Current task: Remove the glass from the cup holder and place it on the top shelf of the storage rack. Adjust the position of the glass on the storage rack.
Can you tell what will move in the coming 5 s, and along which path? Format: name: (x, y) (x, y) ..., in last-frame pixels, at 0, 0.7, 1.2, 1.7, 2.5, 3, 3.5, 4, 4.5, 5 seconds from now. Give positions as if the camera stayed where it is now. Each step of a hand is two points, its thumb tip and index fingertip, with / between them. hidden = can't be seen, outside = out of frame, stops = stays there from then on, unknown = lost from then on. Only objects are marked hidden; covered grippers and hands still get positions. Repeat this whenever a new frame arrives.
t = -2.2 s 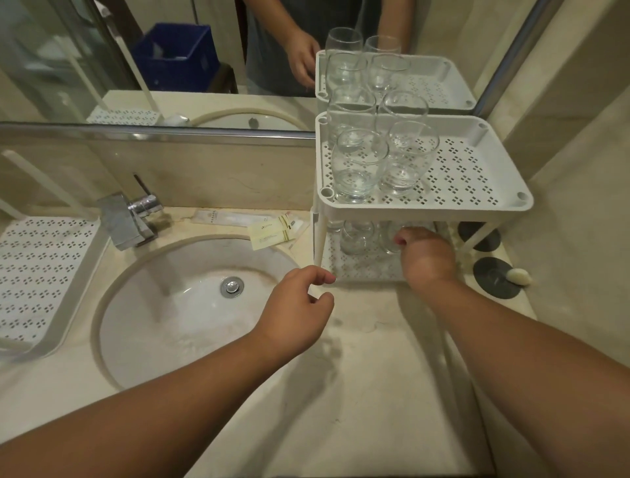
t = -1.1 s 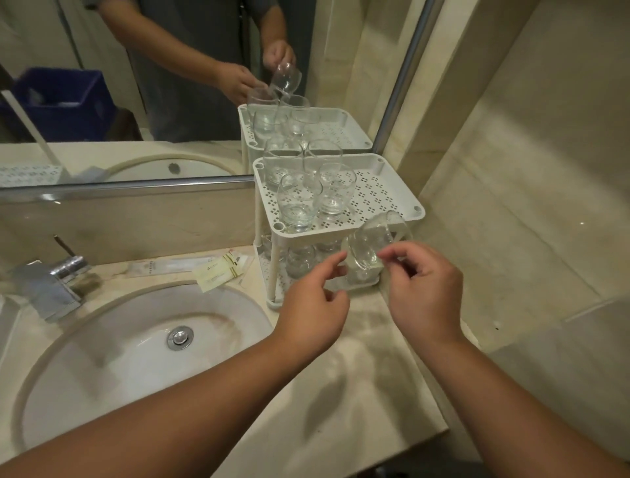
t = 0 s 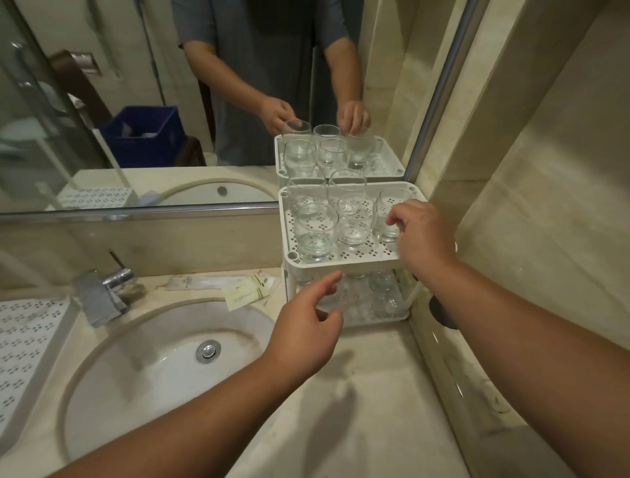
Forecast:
clear drinking glass: (323, 288) (323, 288) (323, 288) (323, 288) (319, 294) (310, 308) stops
clear drinking glass: hidden hidden (379, 282) (379, 282) (379, 282) (379, 282) (379, 282) (377, 278) (377, 278) (381, 264)
left hand: (335, 309)/(340, 267) (294, 345)/(296, 310) (299, 366)/(294, 326) (321, 368)/(299, 339) (326, 370)/(307, 338) (326, 370)/(306, 336) (327, 373)/(306, 339) stops
right hand: (410, 233)/(388, 225) (382, 297)/(372, 287) (345, 337)/(339, 315) (344, 324)/(342, 297) (319, 301)/(327, 296) (304, 319)/(318, 289) (320, 303)/(326, 281) (371, 274)/(370, 265) (376, 275)/(370, 266) (386, 259)/(380, 251)

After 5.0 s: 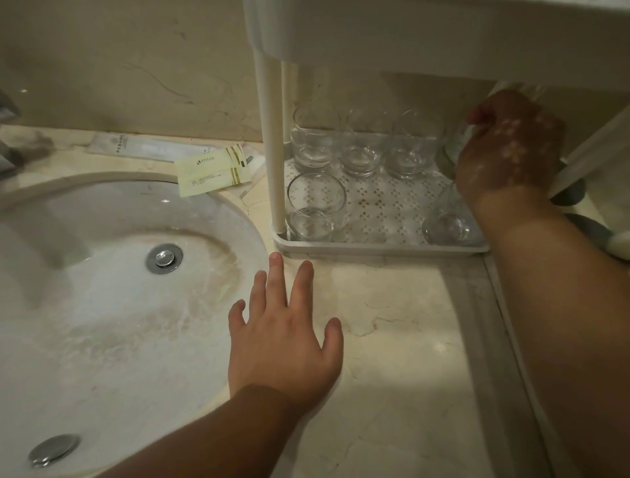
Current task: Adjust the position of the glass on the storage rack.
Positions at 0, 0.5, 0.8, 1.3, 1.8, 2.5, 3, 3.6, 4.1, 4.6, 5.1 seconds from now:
clear drinking glass: (461, 150) (438, 143) (384, 193) (375, 207) stops
clear drinking glass: (451, 222) (451, 222) (449, 216) (447, 209) (446, 203) (438, 181) (432, 170) (425, 159) hidden hidden hidden
clear drinking glass: (315, 139) (315, 139) (315, 139) (315, 139) (315, 139) (315, 139) (312, 141) (311, 136) (376, 102) (462, 175) (438, 210)
right hand: (489, 124)/(477, 110) (480, 146)/(460, 125) (399, 212)/(384, 209) (408, 209)/(400, 191) (465, 202)/(461, 179) (433, 147)/(435, 133) (326, 132)/(317, 124) (322, 135)/(321, 134) (401, 99)/(397, 105) (474, 179)/(480, 168) (438, 230)/(438, 224)

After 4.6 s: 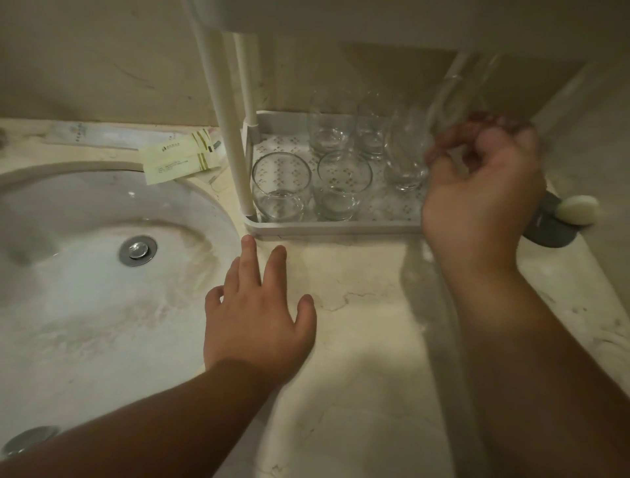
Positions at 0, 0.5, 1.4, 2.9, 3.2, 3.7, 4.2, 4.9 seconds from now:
clear drinking glass: (413, 146) (397, 183) (385, 191) stops
clear drinking glass: (332, 123) (332, 123) (326, 125) (286, 141) stops
clear drinking glass: (377, 125) (377, 125) (377, 125) (377, 125) (371, 127) (346, 141) (340, 143) (336, 143)
right hand: (428, 151)/(432, 140) (401, 204)/(400, 199) (335, 117)/(328, 110) (367, 125)/(361, 88) (360, 125)/(377, 82) (329, 134)/(348, 80) (331, 117)/(345, 87) (390, 114)/(403, 123)

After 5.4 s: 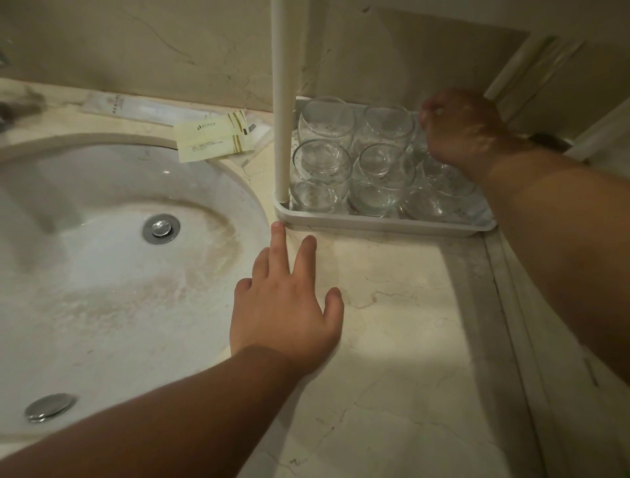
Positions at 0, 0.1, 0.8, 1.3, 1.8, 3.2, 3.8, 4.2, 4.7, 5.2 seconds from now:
clear drinking glass: (429, 143) (429, 143) (427, 142) (424, 140) (427, 136) hidden (456, 138) stops
left hand: (332, 287)/(309, 237) (332, 287)/(308, 238) (332, 287)/(309, 238) (333, 287)/(309, 238) (333, 288)/(309, 237) (332, 290)/(310, 238) (294, 327)/(272, 220) unknown
right hand: (426, 116)/(422, 111) (417, 112)/(423, 104) (423, 112)/(408, 112) (425, 106)/(414, 110) (427, 103)/(417, 100) (384, 153)/(381, 127) (420, 258)/(434, 160) unknown

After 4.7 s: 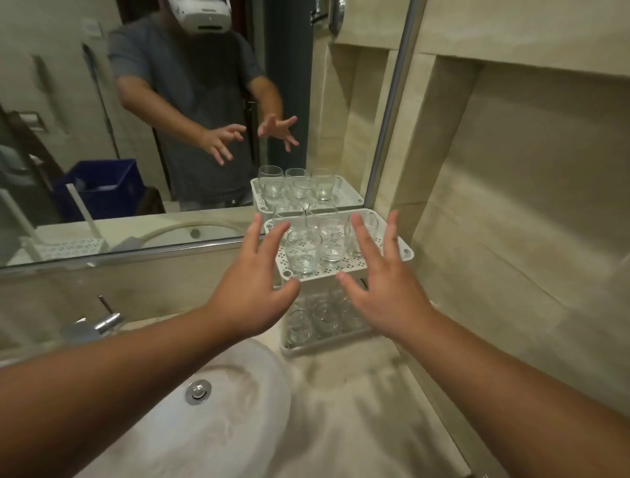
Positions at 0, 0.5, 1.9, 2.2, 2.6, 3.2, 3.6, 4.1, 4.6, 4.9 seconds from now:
clear drinking glass: (360, 235) (360, 235) (361, 228) (358, 222) (362, 217) (362, 217) (362, 217) (362, 217) (357, 219) (357, 219)
clear drinking glass: (303, 250) (303, 250) (303, 250) hidden hidden hidden (310, 250) (313, 249) (341, 244) (346, 243)
clear drinking glass: (334, 241) (334, 241) (334, 241) (334, 241) (334, 241) (370, 243) (385, 244) (385, 239) stops
left hand: (299, 278)/(287, 220) (315, 248)/(300, 209) (337, 246)/(330, 213) (337, 245)/(330, 239) (330, 243)/(334, 248) (368, 246)/(366, 217) (332, 242)/(312, 221) (320, 252)/(309, 217) (347, 250)/(332, 216) (337, 263)/(346, 213)
right hand: (336, 273)/(358, 214) (351, 245)/(351, 209) (363, 230)/(351, 197) (358, 223)/(350, 193) (359, 215)/(358, 198) (366, 252)/(355, 209) (388, 243)/(371, 214) (371, 238)/(368, 210) (355, 220)/(349, 190) (351, 224)/(345, 194)

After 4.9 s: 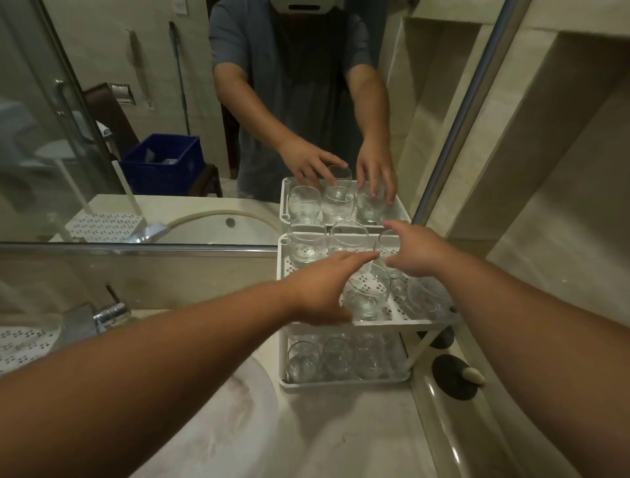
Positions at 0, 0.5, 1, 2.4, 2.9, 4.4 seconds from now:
clear drinking glass: (392, 254) (392, 258) hidden (385, 254) (357, 246) (355, 259)
clear drinking glass: (366, 291) (366, 291) (366, 291) (366, 291) (366, 291) (399, 254)
clear drinking glass: (307, 245) (311, 246) (315, 278) hidden hidden (311, 296)
clear drinking glass: (348, 241) (348, 241) (344, 243) (308, 235) (308, 235) (308, 248)
left hand: (350, 312)/(375, 249) (314, 240)/(311, 240) (322, 273)/(319, 273) (358, 301)/(356, 278) (351, 273)/(351, 256) (338, 249)/(344, 248)
right hand: (383, 259)/(383, 218) (365, 247)/(368, 209) (343, 248)/(356, 222) (370, 250)/(380, 222) (343, 245)/(362, 213) (392, 256)/(401, 228)

